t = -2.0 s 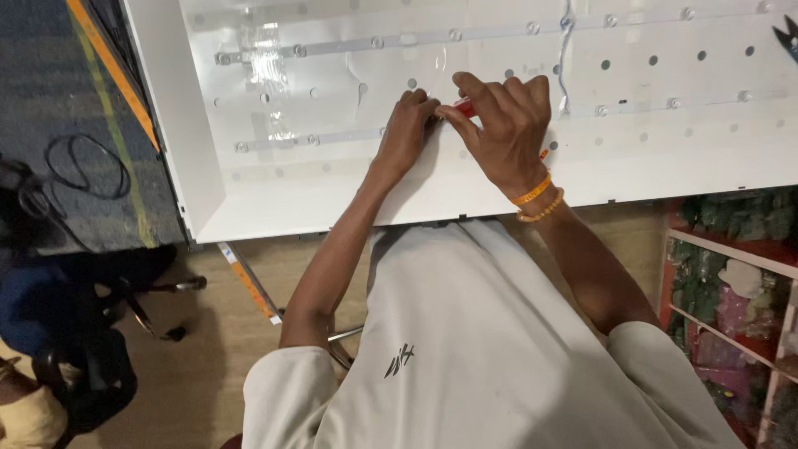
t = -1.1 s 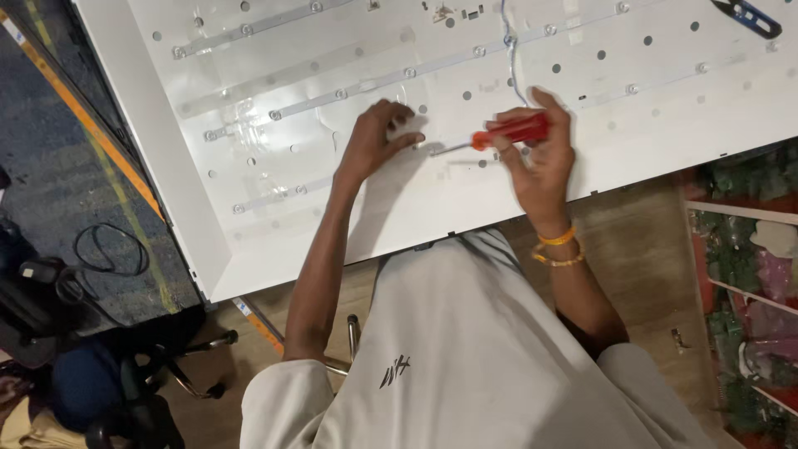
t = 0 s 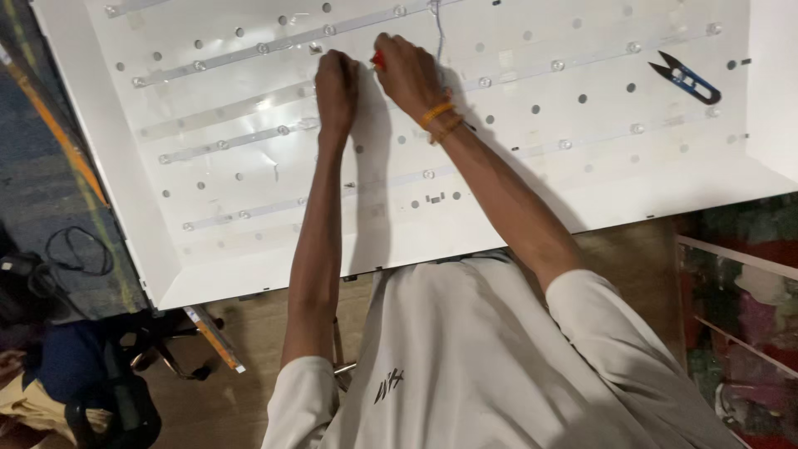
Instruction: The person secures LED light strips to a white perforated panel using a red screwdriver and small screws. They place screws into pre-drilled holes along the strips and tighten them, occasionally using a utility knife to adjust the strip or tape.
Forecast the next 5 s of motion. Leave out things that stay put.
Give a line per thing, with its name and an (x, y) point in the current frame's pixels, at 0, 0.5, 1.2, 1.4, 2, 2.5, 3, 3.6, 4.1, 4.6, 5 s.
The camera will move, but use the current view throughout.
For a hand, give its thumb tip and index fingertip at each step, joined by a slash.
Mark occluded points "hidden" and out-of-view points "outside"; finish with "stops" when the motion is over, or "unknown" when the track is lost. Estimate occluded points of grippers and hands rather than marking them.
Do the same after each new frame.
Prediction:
red-handled screwdriver: (380, 59) (410, 66) (556, 155) (552, 198) (601, 167) (600, 168) (598, 162) stops
small white plastic clip: hidden (364, 119) (521, 155) (521, 155) (510, 145) (502, 155) stops
left hand: (354, 59)/(348, 65) (357, 99)/(359, 104) (485, 182)/(487, 170) (516, 187)/(512, 167) (499, 158)/(519, 137) (498, 160)/(494, 154) (494, 163)/(495, 159) (490, 162)/(503, 157) (498, 172)/(511, 155) (489, 169)/(502, 158) (497, 167)/(503, 158)
right hand: (380, 62)/(382, 51) (398, 77)/(404, 68) (543, 153)/(542, 143) (529, 200)/(534, 186) (573, 162)/(582, 160) (573, 160)/(583, 160) (571, 153)/(581, 153) stops

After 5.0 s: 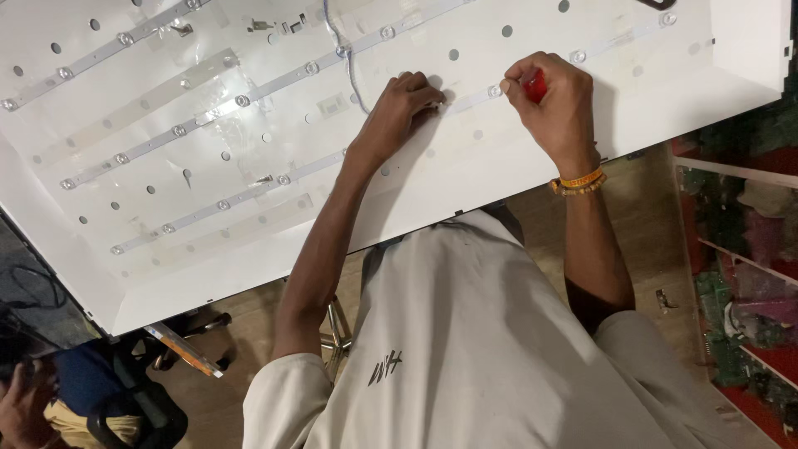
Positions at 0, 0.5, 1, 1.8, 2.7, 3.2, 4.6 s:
red-handled screwdriver: (534, 85) (525, 89) (461, 142) (549, 120) (494, 118) (543, 100) (498, 81)
small white plastic clip: (438, 104) (439, 106) (437, 132) (439, 123) (408, 131) (423, 105) (437, 98)
left hand: (435, 114)/(440, 102) (438, 116)/(445, 99) (428, 126)/(441, 119) (421, 126)/(433, 119) (402, 119)/(411, 134) (425, 99)/(423, 95) (450, 100)/(446, 90)
right hand: (505, 81)/(514, 77) (498, 86)/(505, 81) (442, 129)/(436, 113) (664, 100)/(678, 73) (497, 126)/(588, 69) (540, 98)/(655, 51) (487, 90)/(558, 35)

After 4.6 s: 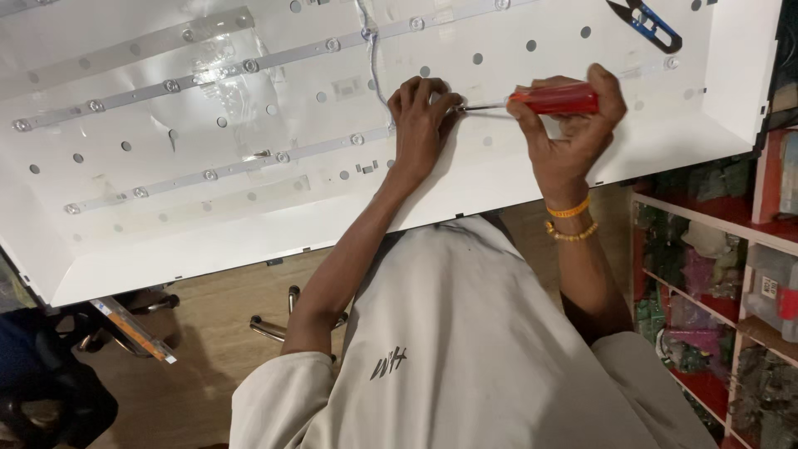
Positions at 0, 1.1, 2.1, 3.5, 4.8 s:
red-handled screwdriver: (526, 102) (491, 98) (486, 95) (488, 95) (482, 106)
small white plastic clip: (459, 109) (457, 108) (456, 100) (480, 99) (480, 99)
small white plastic clip: hidden hidden hidden outside (384, 90)
left hand: (461, 113)/(459, 102) (453, 115)/(458, 104) (454, 114)/(454, 101) (270, 12)/outside (386, 97)/(381, 91)
right hand: (510, 109)/(594, 70) (471, 126)/(517, 70) (472, 112)/(483, 41) (488, 77)/(537, 28) (478, 62)/(491, 20)

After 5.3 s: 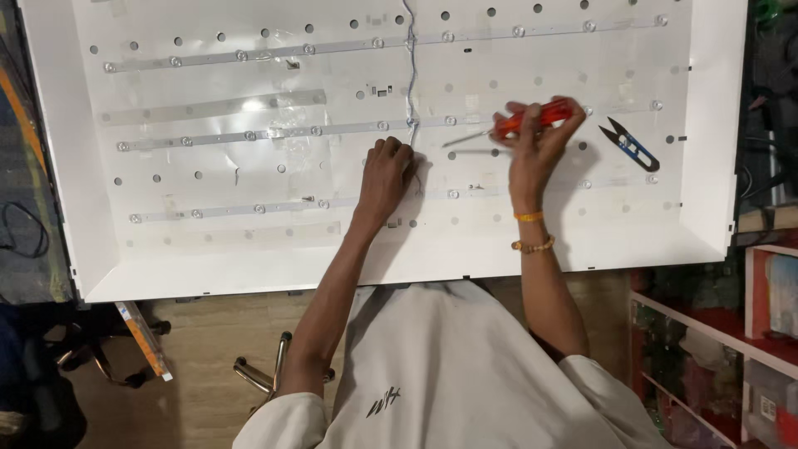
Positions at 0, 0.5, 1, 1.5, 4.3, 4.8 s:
red-handled screwdriver: (507, 127) (494, 3) outside outside hidden hidden
small white plastic clip: (413, 158) (412, 107) stops
left hand: (414, 162)/(409, 158) outside outside outside outside unknown
right hand: (532, 109)/(551, 100) (487, 17)/(524, 10) outside/(631, 3) outside unknown

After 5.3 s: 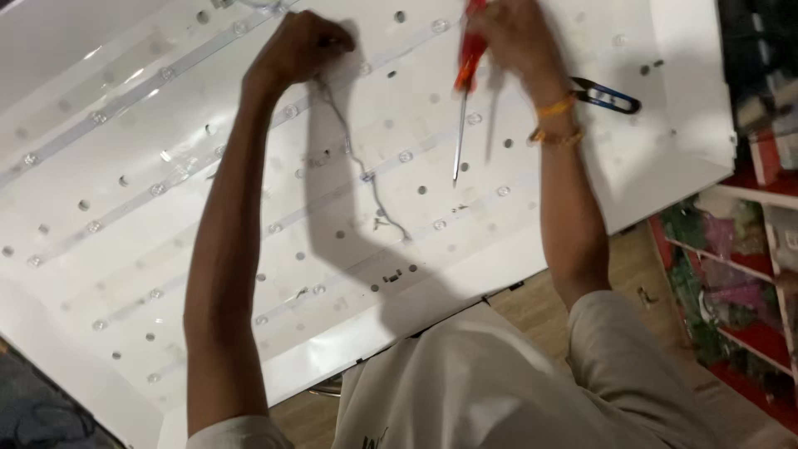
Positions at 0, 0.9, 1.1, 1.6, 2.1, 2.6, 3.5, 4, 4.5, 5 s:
red-handled screwdriver: (466, 77) (441, 173) stops
blue and black thread snips: (603, 96) (603, 96) (603, 96) (597, 52) (586, 72) (504, 82) outside (411, 4) (424, 13) (423, 4)
left hand: (342, 47)/(349, 40) (360, 73)/(356, 44) (384, 125)/(380, 103) (408, 228)/(406, 216) (415, 201)/(413, 192) (359, 88)/(350, 70) (326, 28)/(322, 41) (315, 27)/(316, 35) stops
right hand: (482, 8)/outside (493, 129)/(497, 108) (572, 79)/(580, 65) (601, 50)/(614, 31) (583, 70)/(598, 59) (530, 72)/(512, 68) outside outside outside outside

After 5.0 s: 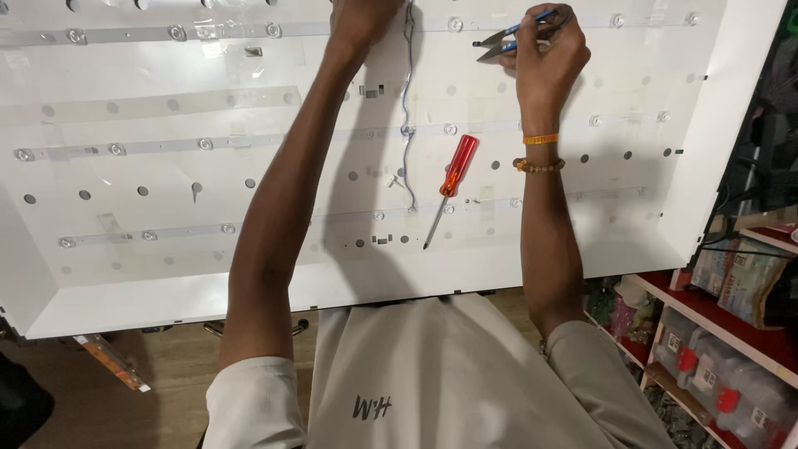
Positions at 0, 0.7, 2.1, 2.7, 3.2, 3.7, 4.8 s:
blue and black thread snips: (521, 35) (529, 36) (590, 95) (588, 158) (546, 170) (538, 165) (537, 3)
left hand: outside/(389, 2) outside/(387, 3) (480, 91)/(483, 28) (466, 85)/(473, 46) (473, 75)/(484, 27) (468, 77)/(471, 18) (411, 21)/(397, 14)
right hand: (529, 14)/(527, 18) (541, 15)/(536, 17) (614, 85)/(596, 84) (603, 123)/(583, 149) (525, 163)/(549, 167) (534, 162)/(558, 154) outside

